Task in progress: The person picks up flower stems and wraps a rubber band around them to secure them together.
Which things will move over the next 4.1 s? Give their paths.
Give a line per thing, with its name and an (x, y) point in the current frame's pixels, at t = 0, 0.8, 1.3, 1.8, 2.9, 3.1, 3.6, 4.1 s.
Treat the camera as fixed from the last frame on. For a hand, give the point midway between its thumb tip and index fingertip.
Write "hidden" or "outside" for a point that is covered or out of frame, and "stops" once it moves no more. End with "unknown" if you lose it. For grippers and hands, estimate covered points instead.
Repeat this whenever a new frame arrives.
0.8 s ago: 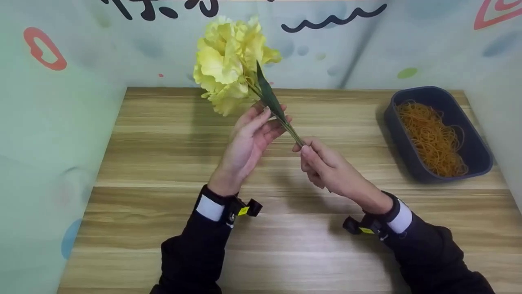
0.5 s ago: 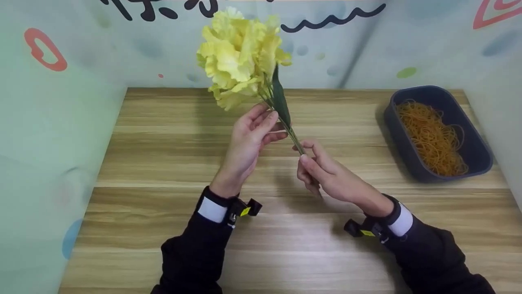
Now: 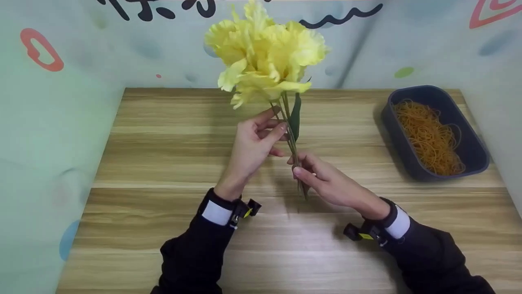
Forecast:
bunch of yellow flowers: (276, 84) (294, 104) (296, 115) (295, 124) stops
left hand: (283, 110) (289, 126) (292, 134) (290, 139) stops
right hand: (292, 162) (290, 171) (292, 174) (297, 180) (297, 185) (297, 185) (297, 185) (302, 186)

